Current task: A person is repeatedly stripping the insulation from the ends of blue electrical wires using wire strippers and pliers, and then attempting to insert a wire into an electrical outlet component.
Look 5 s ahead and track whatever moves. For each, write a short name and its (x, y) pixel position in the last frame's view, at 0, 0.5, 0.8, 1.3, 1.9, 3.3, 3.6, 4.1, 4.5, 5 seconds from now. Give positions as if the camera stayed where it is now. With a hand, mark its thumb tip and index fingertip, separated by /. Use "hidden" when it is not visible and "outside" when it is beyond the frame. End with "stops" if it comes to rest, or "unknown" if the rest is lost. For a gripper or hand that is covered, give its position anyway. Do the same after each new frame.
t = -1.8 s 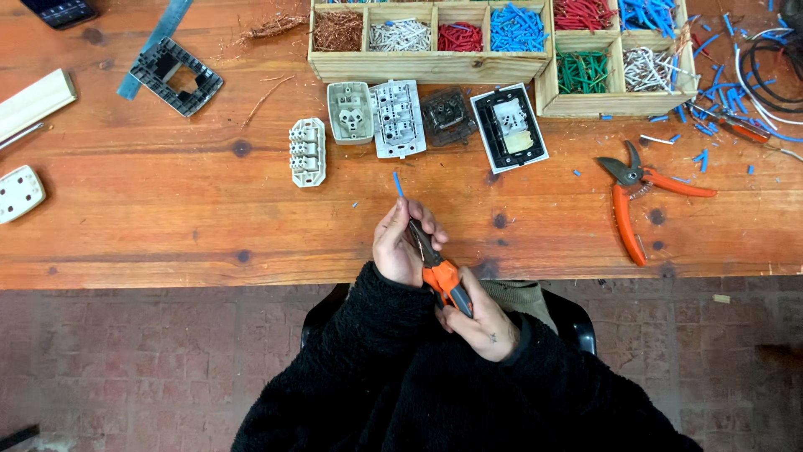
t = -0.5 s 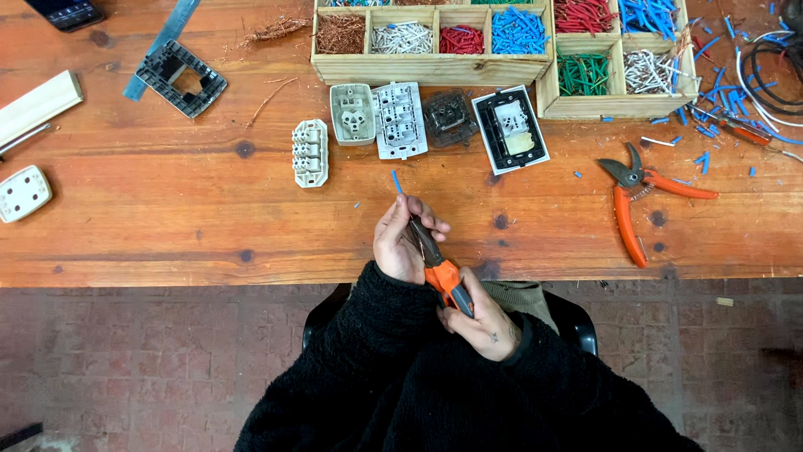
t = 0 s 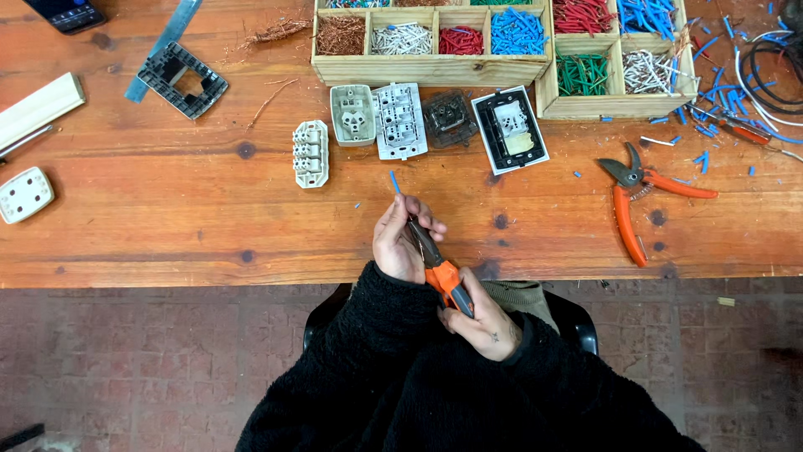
orange and grey pliers: (440, 272) (482, 295) (706, 224) (737, 200) (747, 208) stops
short blue wire with stripped copper end: (406, 211) (393, 206) (428, 207) (472, 214) (479, 238) (443, 225) (455, 224) (464, 221) (465, 227) (437, 216)
left hand: (397, 196)/(415, 211) (382, 198)/(407, 199) (418, 209)/(431, 195) (456, 218)/(475, 213) (482, 230)/(491, 233) (448, 215)/(438, 222) (456, 221)/(461, 218) (447, 217)/(456, 208) (448, 220)/(449, 216) (420, 199)/(410, 213)
right hand: (446, 311)/(446, 296) (498, 338)/(469, 302) (685, 253)/(707, 234) (715, 219)/(754, 200) (492, 248)/(476, 252) (470, 239)/(469, 251) (485, 237)/(482, 245) (505, 236)/(494, 244) (508, 239)/(501, 253) (512, 252)/(509, 249)

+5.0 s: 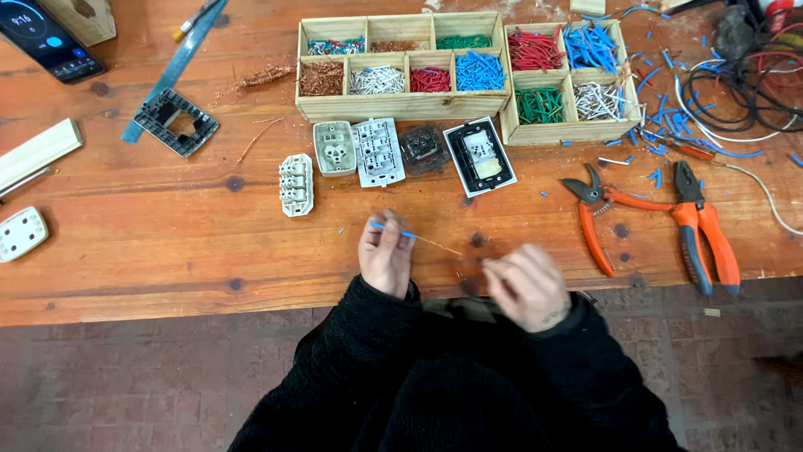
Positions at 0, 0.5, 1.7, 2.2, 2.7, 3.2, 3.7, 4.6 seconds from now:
short blue wire with stripped copper end: (415, 237) (426, 242) (446, 250) (447, 249) (439, 251) (439, 250) (417, 241) (443, 252)
left hand: (399, 222)/(391, 235) (409, 224)/(400, 234) (442, 244)/(444, 243) (438, 244)/(440, 237) (440, 246)/(444, 244) (439, 251)/(441, 246) (416, 227)/(405, 246) (445, 244)/(435, 255)
right hand: (486, 267)/(484, 265) (502, 232)/(490, 228) (455, 257)/(453, 262) (461, 257)/(457, 264) (465, 261)/(462, 266) (472, 260)/(466, 264) (470, 255)/(464, 254) (456, 263)/(454, 265)

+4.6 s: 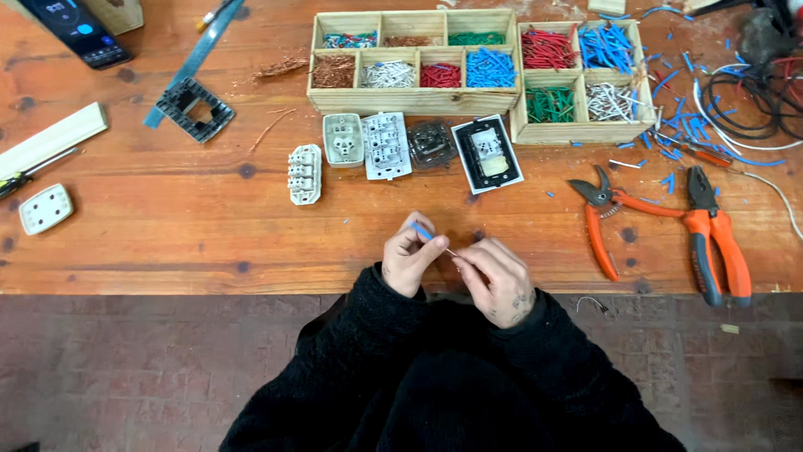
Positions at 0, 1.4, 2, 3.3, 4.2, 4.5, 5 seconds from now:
short blue wire with stripped copper end: (443, 247) (501, 231) (485, 238) (440, 254) (430, 256) (428, 258) (424, 260)
white oblong triple outlet component: (304, 175) (304, 175) (302, 201) (389, 209) (384, 208) (386, 210) (400, 217)
left hand: (446, 239)/(436, 250) (346, 200)/(341, 175) (333, 198)/(316, 182) (378, 214)/(381, 175) (343, 201)/(378, 173) (346, 202)/(382, 174) (362, 204)/(402, 182)
right hand: (455, 258)/(453, 260) (501, 238)/(483, 235) (487, 243)/(471, 235) (444, 259)/(444, 250) (433, 259)/(433, 252) (435, 262)/(431, 258) (434, 261)/(425, 260)

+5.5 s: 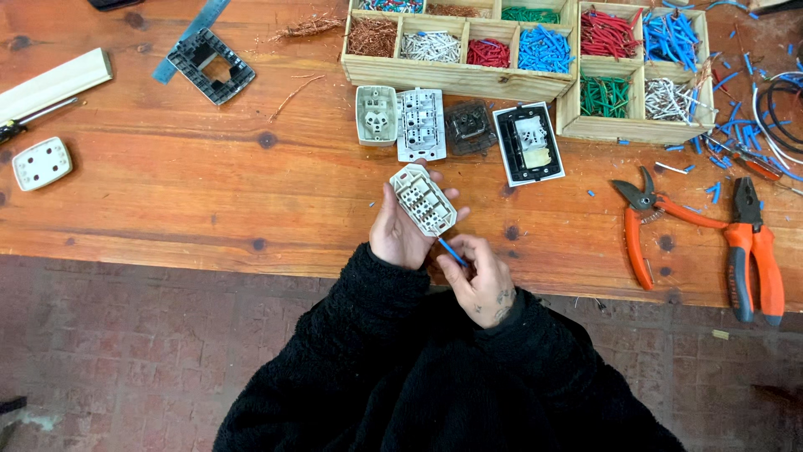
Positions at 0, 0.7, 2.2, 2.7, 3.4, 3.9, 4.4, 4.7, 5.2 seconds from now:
short blue wire with stripped copper end: (443, 242) (440, 241) (438, 245) (440, 245) (435, 249) (459, 262) (495, 262) (494, 263) (477, 261)
white oblong triple outlet component: (423, 200) (418, 201) (421, 205) (418, 206) (418, 206) (403, 198) (435, 218) stops
left hand: (386, 188)/(425, 164) (375, 187)/(413, 157) (385, 188)/(423, 163) (382, 193)/(415, 164) (380, 190)/(415, 163) (367, 178)/(392, 153) (446, 238)/(449, 237) (498, 265)/(495, 262) (475, 251)/(478, 251)
right hand: (443, 258)/(453, 243) (447, 252)/(451, 255) (440, 255)/(448, 255) (442, 254)/(449, 254) (447, 256)/(435, 265) (475, 270)/(458, 279) (503, 275)/(495, 266) (494, 271)/(498, 261) (497, 282)/(474, 285)

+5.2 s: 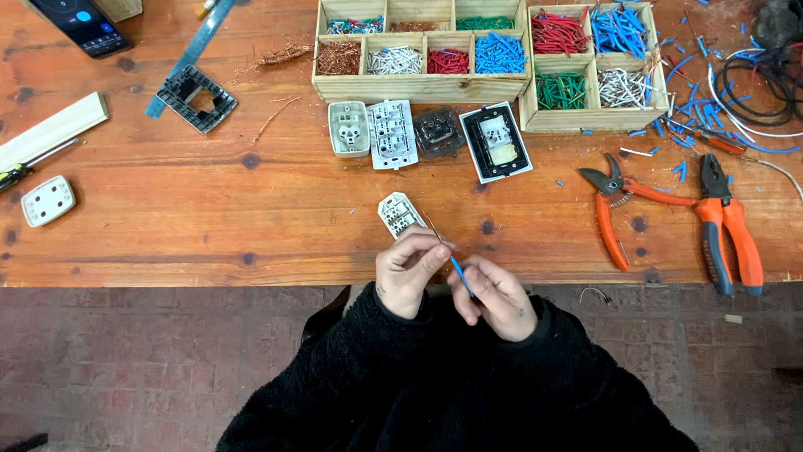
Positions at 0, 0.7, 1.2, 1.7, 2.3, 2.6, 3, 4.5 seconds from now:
left hand: (446, 246)/(450, 246) (443, 244)/(446, 245) (445, 245)/(447, 247) (451, 249)/(450, 252) (463, 258)/(463, 260) (461, 256)/(460, 258) stops
right hand: (472, 275)/(452, 280) (461, 278)/(452, 283) (466, 269)/(450, 276) (456, 272)/(449, 263) (456, 275)/(467, 275) (457, 272)/(450, 269) (454, 274)/(452, 279) (450, 273)/(451, 276)

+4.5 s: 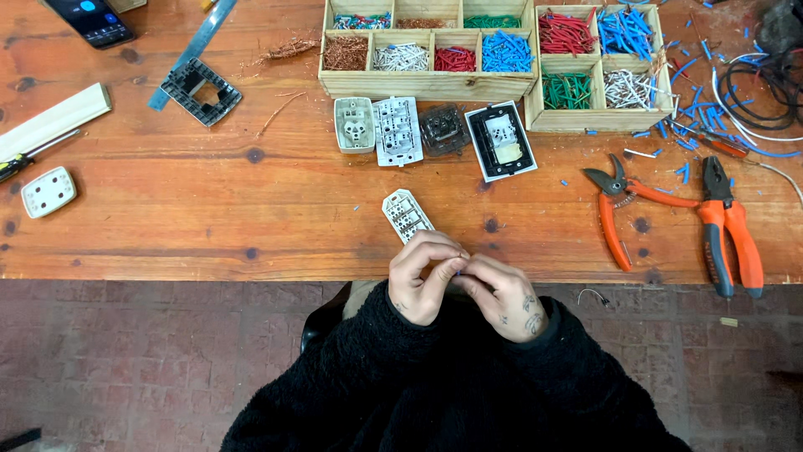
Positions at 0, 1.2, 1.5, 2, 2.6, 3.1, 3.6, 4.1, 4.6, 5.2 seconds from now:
left hand: (462, 254)/(463, 258) (462, 256)/(464, 258) (460, 254)/(461, 257) (463, 258)/(465, 260) (459, 256)/(461, 257) (457, 254)/(459, 256) (447, 250)/(453, 237) (469, 261)/(467, 270) stops
right hand: (454, 270)/(454, 274) (462, 275)/(468, 271) (465, 273)/(451, 274) (458, 278)/(470, 270) (458, 278)/(455, 266) (460, 274)/(456, 272) (462, 271)/(460, 270) (461, 279)/(471, 276) (463, 275)/(474, 274) (459, 272)/(465, 271)

